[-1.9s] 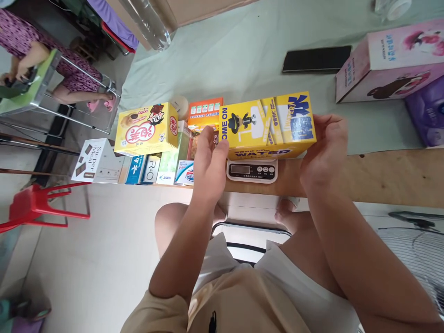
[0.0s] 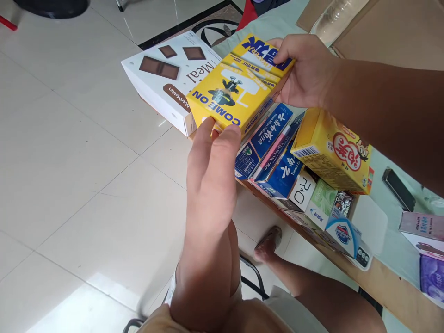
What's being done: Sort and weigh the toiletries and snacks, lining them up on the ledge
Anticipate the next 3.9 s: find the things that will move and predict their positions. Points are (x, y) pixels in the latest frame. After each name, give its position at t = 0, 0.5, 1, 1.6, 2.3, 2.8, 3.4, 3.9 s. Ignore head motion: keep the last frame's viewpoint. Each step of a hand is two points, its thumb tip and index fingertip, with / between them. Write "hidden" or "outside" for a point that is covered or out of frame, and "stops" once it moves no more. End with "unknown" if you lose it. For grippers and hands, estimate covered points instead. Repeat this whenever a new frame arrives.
yellow COME ON water box: (241, 88) (239, 108) (247, 108) stops
pink glass cup box: (423, 231) (423, 231) (423, 231) (423, 231) (442, 233) outside outside outside
left hand: (231, 116)/(237, 123) (246, 120)/(244, 131) (372, 179)/(443, 204) outside (431, 242)/outside outside outside unknown
right hand: (270, 64)/(255, 61) (249, 68)/(253, 72) unknown

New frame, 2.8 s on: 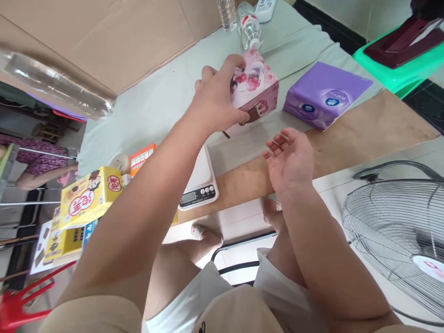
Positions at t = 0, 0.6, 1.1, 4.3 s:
pink glass cup box: (251, 90) (186, 153) (180, 161) (51, 201)
left hand: (244, 128)/(246, 76) (177, 197)/(163, 165) unknown
right hand: (288, 129)/(285, 133) (202, 155)/(198, 152) (176, 171)/(178, 159) (221, 169)/(219, 162)

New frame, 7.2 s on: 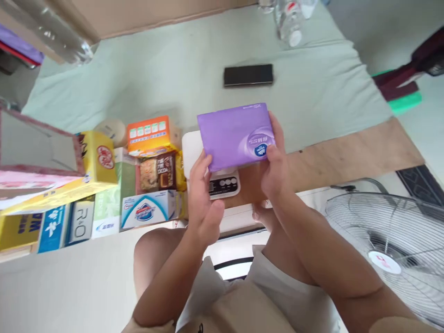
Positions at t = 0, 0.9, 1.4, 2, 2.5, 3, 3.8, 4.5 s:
purple tissue pack: (236, 136) (382, 120) (387, 131) stops
blue and white soap box: (148, 210) (148, 210) (148, 210) (148, 210) (148, 210) (142, 222) (206, 162) (214, 156)
left hand: (220, 208)/(206, 160) (397, 98)/(381, 105) (387, 102)/(386, 111) (402, 92)/(416, 97) (270, 204)/(280, 205) (134, 268)/(127, 243) (188, 196)/(186, 166) (184, 191)/(185, 163)

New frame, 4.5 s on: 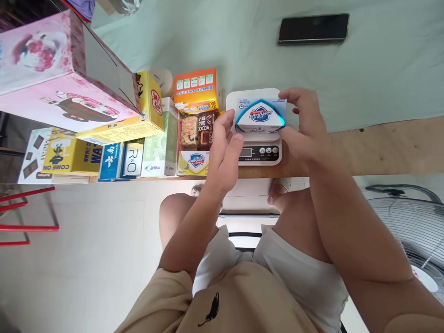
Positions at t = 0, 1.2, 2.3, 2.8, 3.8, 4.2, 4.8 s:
blue and white soap box: (260, 114) (322, 153) stops
yellow and white soap box: (194, 163) (194, 163) (204, 169) (226, 137) (253, 117) (251, 112) (333, 110)
left hand: (238, 133)/(233, 113) (316, 160)/(313, 150) (163, 150)/(191, 156) (146, 171)/(185, 153) (231, 145)/(236, 123) (231, 145)/(241, 121) (326, 170)/(327, 124)
right hand: (275, 130)/(275, 100) (325, 167)/(324, 135) (206, 171)/(190, 158) (224, 160)/(214, 140) (271, 141)/(262, 106) (265, 145)/(256, 111) (371, 116)/(350, 105)

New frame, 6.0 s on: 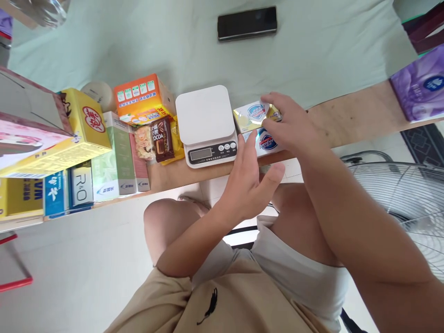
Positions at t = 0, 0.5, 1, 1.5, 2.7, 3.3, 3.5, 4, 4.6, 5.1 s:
blue and white soap box: (265, 142) (265, 142) (265, 142) (273, 143) (276, 142) (262, 150) stops
yellow and white soap box: (255, 115) (254, 114) (257, 113) (272, 102) (313, 131) (312, 136) stops
brown cocoa snack packet: (162, 139) (162, 139) (162, 139) (162, 139) (162, 139) (162, 139) (162, 139) (160, 142) (173, 129) (194, 132)
left hand: (280, 163)/(261, 129) (282, 158)/(262, 127) (290, 176)/(271, 151) (283, 181)/(274, 151) (254, 158)/(273, 150) (245, 152)/(250, 145) (191, 146)/(190, 143) (138, 168)/(154, 152) (155, 173)/(172, 152) (177, 156)/(191, 141)
right hand: (266, 125)/(257, 100) (263, 131)/(253, 97) (263, 126)/(255, 98) (267, 113)/(270, 93) (305, 122)/(302, 119) (308, 107)/(300, 98) (231, 141)/(223, 133) (158, 164)/(153, 154) (173, 152)/(171, 138) (208, 135)/(207, 123)

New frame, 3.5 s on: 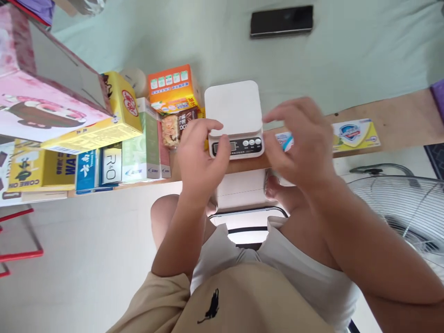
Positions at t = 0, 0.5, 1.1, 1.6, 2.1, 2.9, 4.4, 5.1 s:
brown cocoa snack packet: (187, 120) (182, 131) (198, 119) (220, 123) (224, 121) (273, 115) (256, 119) (256, 119)
yellow snack packet: (204, 131) (204, 131) (204, 131) (204, 131) (204, 131) (204, 131) (192, 132) (184, 134)
left hand: (224, 134)/(223, 131) (170, 151)/(182, 139) (189, 157)/(202, 139) (211, 142)/(220, 131) (214, 144)/(224, 130) (218, 143)/(229, 127) (183, 154)/(188, 148) (178, 166)/(177, 141)
right hand: (266, 132)/(256, 125) (185, 150)/(179, 142) (202, 140)/(199, 127) (238, 126)/(236, 115) (229, 136)/(227, 121) (276, 118)/(282, 109) (205, 146)/(196, 144) (200, 138)/(196, 143)

